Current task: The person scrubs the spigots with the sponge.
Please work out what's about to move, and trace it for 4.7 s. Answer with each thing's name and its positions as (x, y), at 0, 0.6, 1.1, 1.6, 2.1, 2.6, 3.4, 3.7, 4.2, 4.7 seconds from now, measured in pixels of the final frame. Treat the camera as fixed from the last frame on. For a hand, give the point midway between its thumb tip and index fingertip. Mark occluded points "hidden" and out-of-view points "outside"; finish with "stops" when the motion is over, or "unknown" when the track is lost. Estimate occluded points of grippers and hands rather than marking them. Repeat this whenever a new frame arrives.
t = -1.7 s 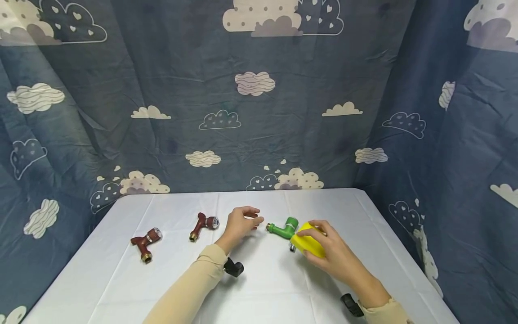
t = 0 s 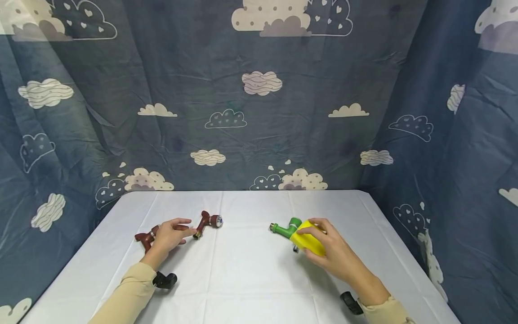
yellow sponge: (308, 239) (307, 240) (309, 241) (310, 240) (308, 238) (299, 233) (269, 221) (261, 223) (257, 224) (268, 216)
brown spigot: (206, 221) (206, 221) (207, 221) (209, 218) (216, 212) (233, 217) (251, 230) (246, 230) (257, 205) (253, 220)
left hand: (202, 225) (204, 232) (205, 232) (207, 224) (211, 219) (226, 224) (252, 233) (253, 226) (251, 219) (253, 224)
right hand: (308, 241) (307, 242) (309, 243) (310, 242) (308, 239) (299, 232) (268, 220) (261, 223) (258, 225) (269, 216)

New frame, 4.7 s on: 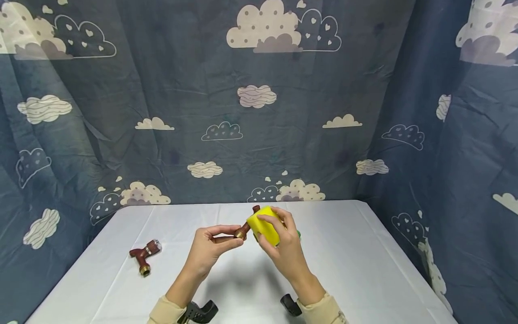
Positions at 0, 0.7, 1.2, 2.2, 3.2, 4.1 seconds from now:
yellow sponge: (265, 226) (274, 222) (263, 226) (248, 238) (264, 231) (272, 227)
brown spigot: (247, 226) (256, 228) (246, 235) (245, 214) (238, 210) (247, 216)
left hand: (250, 234) (251, 240) (253, 238) (243, 232) (236, 224) (236, 228)
right hand: (266, 226) (277, 216) (264, 223) (249, 237) (268, 223) (283, 214)

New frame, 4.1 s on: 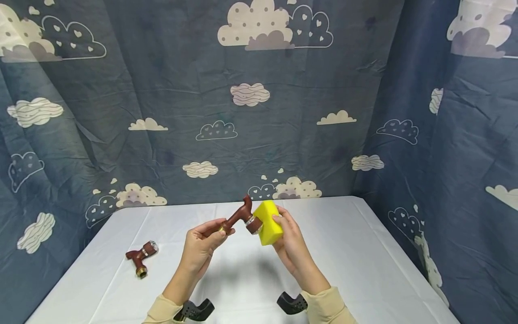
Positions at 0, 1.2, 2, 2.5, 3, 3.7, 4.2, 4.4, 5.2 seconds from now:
yellow sponge: (269, 223) (255, 233) (247, 235) (254, 230) (270, 221) (274, 214) (274, 216) (274, 215) (259, 220)
brown spigot: (244, 213) (252, 255) (250, 214) (236, 231) (250, 229) (258, 224) (259, 225) (261, 227) (249, 233)
left hand: (233, 225) (245, 239) (244, 229) (244, 229) (240, 229) (245, 230) (249, 233) (255, 236) (259, 241)
right hand: (279, 210) (258, 231) (249, 231) (256, 228) (272, 217) (282, 207) (283, 209) (284, 209) (267, 214)

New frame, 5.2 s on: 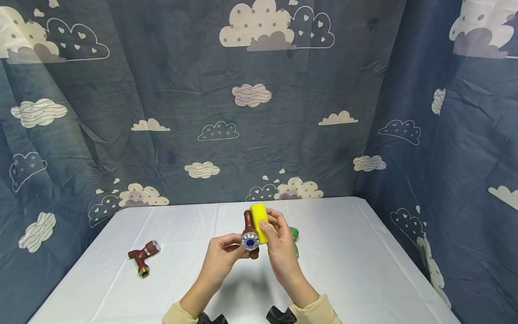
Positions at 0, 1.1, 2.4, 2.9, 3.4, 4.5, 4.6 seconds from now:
yellow sponge: (260, 221) (250, 233) (241, 235) (241, 240) (239, 243) (254, 228) (257, 227)
brown spigot: (250, 233) (227, 225) (208, 219) (215, 219) (220, 221) (237, 245) (238, 246)
left hand: (260, 241) (247, 227) (226, 217) (233, 219) (238, 223) (254, 248) (256, 251)
right hand: (268, 214) (254, 228) (247, 238) (247, 242) (246, 246) (260, 231) (262, 228)

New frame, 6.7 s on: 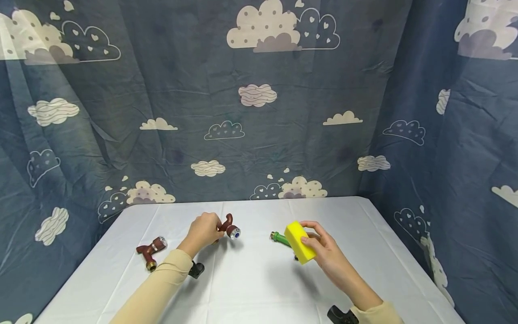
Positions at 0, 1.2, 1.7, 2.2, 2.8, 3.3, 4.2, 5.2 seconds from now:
brown spigot: (148, 251) (148, 251) (148, 251) (148, 251) (148, 251) (148, 251) (149, 250) (175, 238)
left hand: (230, 233) (228, 235) (210, 229) (174, 229) (149, 241) (151, 247) (152, 247) (175, 230)

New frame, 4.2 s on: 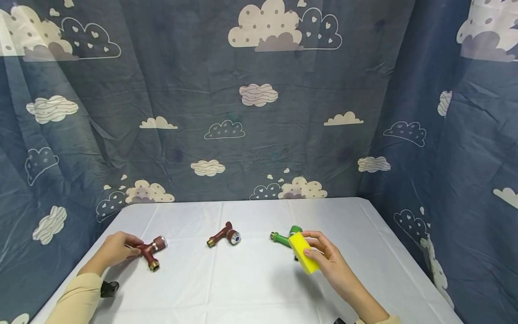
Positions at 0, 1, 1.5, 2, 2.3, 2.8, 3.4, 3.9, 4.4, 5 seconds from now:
yellow sponge: (303, 252) (300, 250) (276, 247) (259, 243) (258, 246) (261, 252) (269, 252) (272, 245) (263, 242) (264, 251)
brown spigot: (148, 250) (174, 238) (223, 241) (256, 262) (263, 271) (243, 233) (235, 225) (253, 233) (258, 222) (246, 230)
left hand: (151, 246) (174, 230) (221, 234) (250, 243) (250, 241) (241, 232) (229, 225) (251, 238) (256, 242) (242, 231)
right hand: (308, 240) (302, 237) (278, 237) (259, 240) (258, 244) (263, 254) (270, 252) (272, 239) (263, 241) (265, 253)

